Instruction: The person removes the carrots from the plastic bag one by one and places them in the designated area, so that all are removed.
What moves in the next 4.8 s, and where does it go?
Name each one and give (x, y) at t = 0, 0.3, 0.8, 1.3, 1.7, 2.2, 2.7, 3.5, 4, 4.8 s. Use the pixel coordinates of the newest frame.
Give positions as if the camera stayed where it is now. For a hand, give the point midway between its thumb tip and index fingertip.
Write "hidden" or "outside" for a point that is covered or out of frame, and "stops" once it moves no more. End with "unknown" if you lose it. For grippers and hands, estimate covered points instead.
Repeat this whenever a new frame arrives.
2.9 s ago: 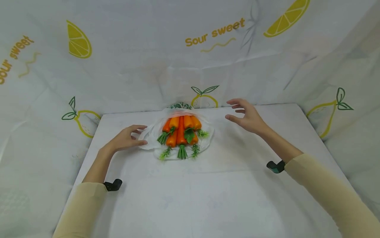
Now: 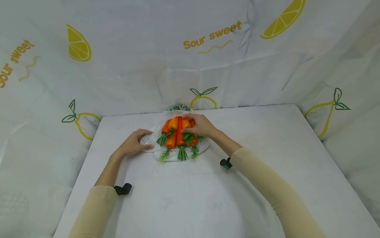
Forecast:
orange carrot with broad leaves: (186, 124) (186, 124) (186, 122) (187, 120) (186, 120) (184, 120) (184, 112) (205, 106) (213, 112) (216, 118)
right hand: (186, 125) (186, 123) (186, 121) (186, 120) (186, 120) (185, 121) (189, 116) (210, 109) (217, 114) (220, 121)

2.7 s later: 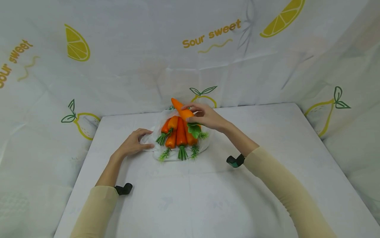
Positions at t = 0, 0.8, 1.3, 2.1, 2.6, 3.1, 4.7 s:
orange carrot with broad leaves: (183, 112) (205, 106) (212, 112) (216, 118) stops
right hand: (188, 115) (210, 108) (217, 114) (220, 120) (219, 121) (219, 117) (203, 113)

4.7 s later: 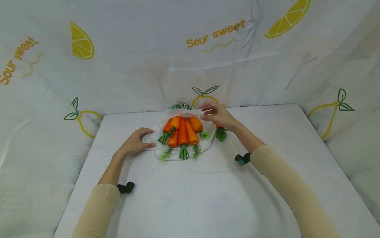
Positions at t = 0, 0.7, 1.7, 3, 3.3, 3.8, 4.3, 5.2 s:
orange carrot with feathery leaves: (196, 124) (196, 124) (196, 124) (195, 122) (194, 121) (192, 121) (191, 119) (216, 108)
right hand: (205, 113) (200, 121) (197, 125) (198, 123) (198, 124) (197, 126) (198, 124) (223, 111)

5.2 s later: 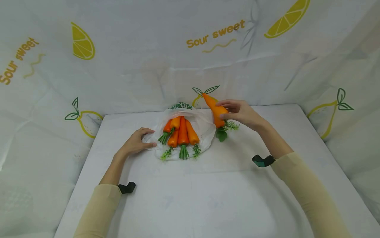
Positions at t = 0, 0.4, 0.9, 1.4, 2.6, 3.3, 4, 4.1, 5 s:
orange carrot with feathery leaves: (216, 108) (226, 107) (230, 112) (231, 115) stops
right hand: (223, 111) (233, 111) (236, 114) (237, 118) (237, 118) (235, 113) (226, 114) (224, 114) (201, 127)

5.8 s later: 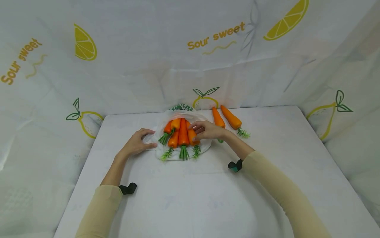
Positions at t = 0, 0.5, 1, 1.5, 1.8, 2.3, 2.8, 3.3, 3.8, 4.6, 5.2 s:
orange carrot with feathery leaves: (192, 135) (192, 135) (192, 135) (192, 135) (193, 134) (194, 133) (195, 132) (194, 128) (203, 119) (228, 111) (242, 111)
right hand: (195, 134) (194, 137) (194, 139) (194, 140) (195, 140) (197, 138) (198, 138) (199, 135) (209, 127) (234, 117) (248, 115)

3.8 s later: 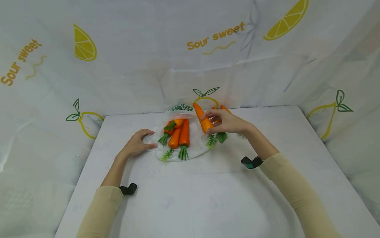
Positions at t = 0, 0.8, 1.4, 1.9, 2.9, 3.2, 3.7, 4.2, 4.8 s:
orange carrot with feathery leaves: (203, 119) (228, 111) (242, 111) (246, 116) (242, 117) stops
right hand: (209, 127) (234, 117) (248, 115) (252, 117) (251, 117) (251, 115) (250, 112) (242, 110) (222, 113)

